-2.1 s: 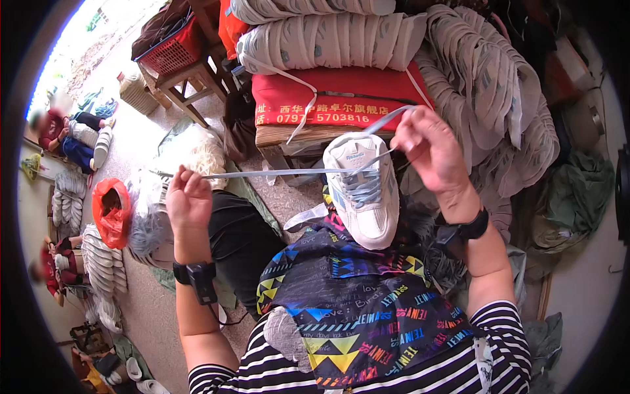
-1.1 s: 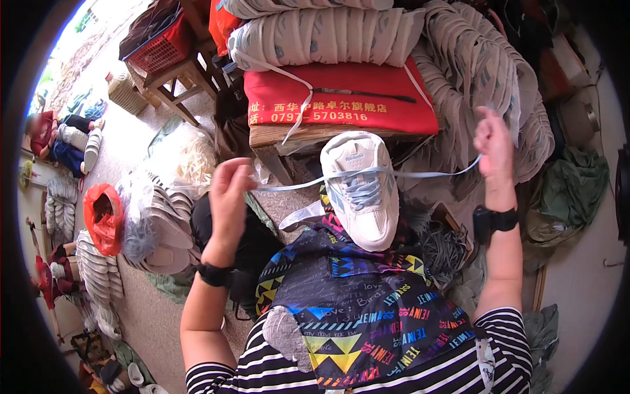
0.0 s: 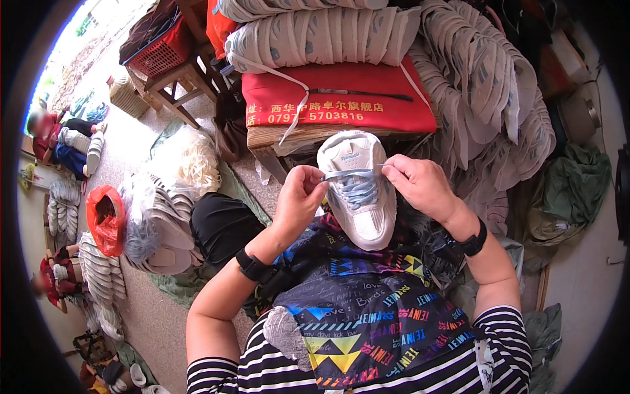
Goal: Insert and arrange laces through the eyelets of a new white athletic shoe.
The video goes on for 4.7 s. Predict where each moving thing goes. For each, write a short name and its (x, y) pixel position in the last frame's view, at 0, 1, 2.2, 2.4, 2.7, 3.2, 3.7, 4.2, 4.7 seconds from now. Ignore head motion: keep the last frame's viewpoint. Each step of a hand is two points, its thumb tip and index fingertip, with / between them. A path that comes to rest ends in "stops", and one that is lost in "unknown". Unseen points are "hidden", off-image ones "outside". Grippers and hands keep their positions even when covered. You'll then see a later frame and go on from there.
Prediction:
left hand: (325, 183)/(321, 178) (329, 195)/(322, 194) (322, 197)/(317, 196) (315, 195)/(315, 193) (294, 196)/(295, 192) (251, 187)/(251, 183) (236, 183)/(236, 181) (225, 176)/(225, 172) (217, 180)/(209, 168)
right hand: (388, 170)/(390, 169) (379, 179)/(386, 183) (389, 164)/(390, 162) (386, 165)/(387, 163) (384, 166)/(386, 164) (385, 162)/(387, 159) stops

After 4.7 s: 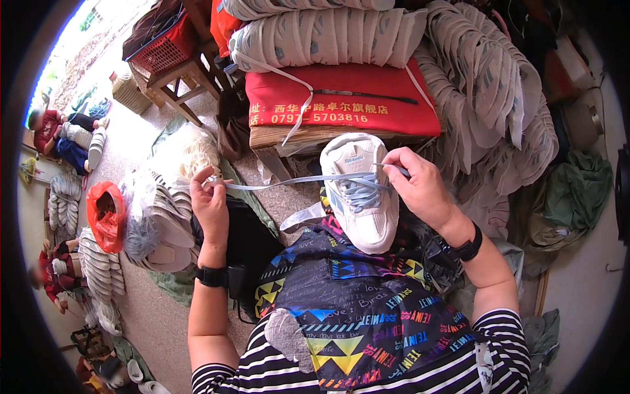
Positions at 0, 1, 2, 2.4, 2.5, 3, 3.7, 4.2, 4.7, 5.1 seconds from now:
left hand: (219, 180)/(211, 167) (255, 186)/(252, 170) (267, 194)/(269, 183) (264, 197)/(264, 185) (263, 198)/(262, 185) (254, 195)/(255, 180) (184, 196)/(178, 178) (278, 199)/(275, 168) (316, 177)/(322, 178) (323, 178)/(325, 180)
right hand: (389, 167)/(390, 160) (391, 167)/(395, 162) (392, 173)/(397, 169) (389, 170)/(394, 165) (387, 170)/(391, 164) (384, 168)/(389, 163) (389, 168)/(383, 154) (374, 168)/(378, 163) (335, 148)/(336, 154) (340, 140)/(341, 147)

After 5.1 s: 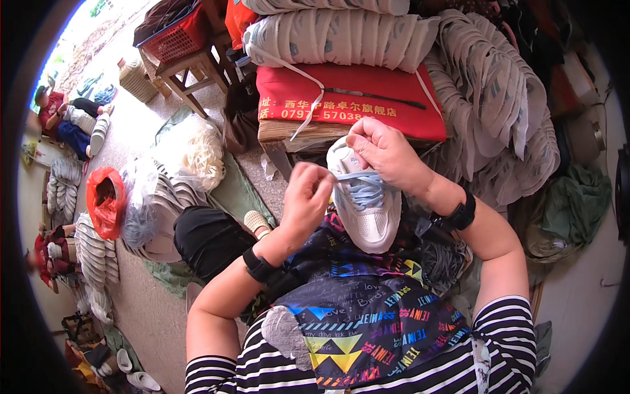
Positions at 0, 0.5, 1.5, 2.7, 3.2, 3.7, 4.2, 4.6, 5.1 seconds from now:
white athletic shoe upper: (365, 195) (367, 197) (368, 197) (379, 212) (362, 191) stops
light blue shoelace: (364, 186) (365, 189) (362, 186) (375, 200) (359, 178) (360, 180) stops
left hand: (330, 175)/(331, 177) (337, 184)/(335, 192) (335, 179)/(337, 171) (365, 164)/(360, 171) (258, 146)/(266, 154) (250, 144)/(258, 148) (187, 142)/(187, 147) (275, 159)/(283, 160) (328, 171)/(330, 176)
right hand: (349, 137)/(349, 145) (360, 131)/(356, 136) (372, 125)/(367, 123) (371, 136)/(361, 136) (456, 114)/(454, 110) (447, 117)/(443, 110) (506, 101)/(503, 94) (411, 141)/(405, 133) (389, 165)/(393, 164)

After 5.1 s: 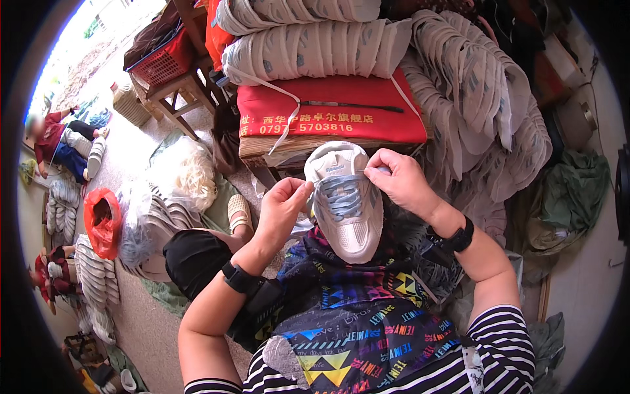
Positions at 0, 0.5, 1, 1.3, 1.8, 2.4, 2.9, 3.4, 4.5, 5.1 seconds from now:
light blue shoelace: (343, 193) (342, 194) (341, 194) (341, 193) (340, 192) (341, 189) (337, 190) (338, 191) (338, 193) (339, 214)
left hand: (308, 183)/(311, 188) (311, 186)/(313, 195) (308, 186)/(305, 173) (308, 183)/(319, 169) (320, 180)/(315, 180) (310, 131)/(317, 136) (306, 193)/(302, 189) (311, 190)/(310, 184) (321, 214)/(311, 210) (314, 231)/(303, 225)
right hand: (369, 171)/(372, 170) (366, 178)/(366, 171) (368, 162)/(360, 151) (363, 170)/(357, 159) (338, 159)/(345, 166) (324, 127)/(328, 128) (363, 176)/(365, 170) (358, 166)/(360, 159) (358, 207)/(364, 195) (372, 227)/(376, 208)

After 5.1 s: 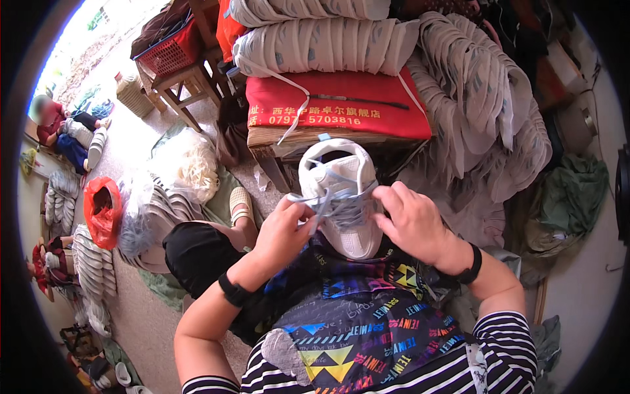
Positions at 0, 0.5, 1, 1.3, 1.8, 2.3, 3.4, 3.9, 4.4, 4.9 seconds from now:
white athletic shoe upper: (344, 200) (358, 203) (365, 201) (361, 198) (353, 188) (354, 191) (346, 198) (344, 199) (369, 240) (369, 240)
light blue shoelace: (345, 205) (354, 204) (359, 186) (359, 186) (353, 189) (354, 188) (353, 186) (352, 185) (343, 187) hidden
white athletic shoe upper: (302, 219) (302, 219) (302, 219) (302, 219) (302, 219) (304, 213) (306, 217) (306, 218) (252, 208) (364, 156)
left hand: (320, 221)/(308, 215) (321, 202)/(321, 198) (322, 190)/(320, 192) (311, 223)/(300, 219) (309, 244)/(304, 242) (324, 227)/(325, 229) (330, 219)/(324, 223) (332, 217)/(328, 217) (274, 218)/(274, 224) (298, 196)/(307, 191)
right hand: (378, 218)/(383, 199) (379, 157)/(386, 142) (364, 142)/(363, 135) (370, 139)/(367, 138) (389, 190)/(387, 177) (388, 208)/(392, 205) (386, 205)/(384, 199) (388, 207)/(386, 202) (360, 199)/(358, 189) (370, 179)/(362, 117)

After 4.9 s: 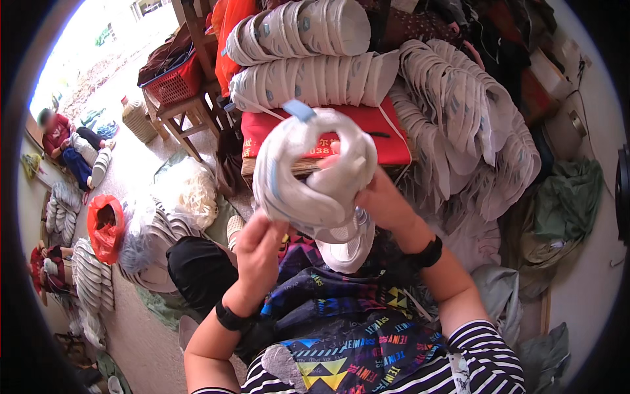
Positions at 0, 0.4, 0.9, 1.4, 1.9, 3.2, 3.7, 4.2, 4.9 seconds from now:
white athletic shoe upper: (315, 175) (346, 194) (343, 210) (344, 217) (335, 213) (344, 210) stops
light blue shoelace: hidden hidden hidden hidden hidden (410, 217) (397, 231) (346, 226) (348, 215)
left hand: (281, 218)/(290, 213) (311, 197)/(315, 193) (334, 184)/(317, 155) (335, 188)/(323, 169) (323, 187)/(311, 167) (351, 242)/(352, 255) (327, 240)/(331, 251) (347, 231)/(347, 235) (346, 239)/(340, 215)
right hand: (344, 201)/(338, 147) (372, 170)/(375, 162) (371, 190)/(385, 181) (359, 179)/(354, 167) (414, 264)/(416, 263) (477, 193)/(468, 196) (473, 201)/(474, 195) (356, 228)/(354, 222) (358, 213)/(363, 205)

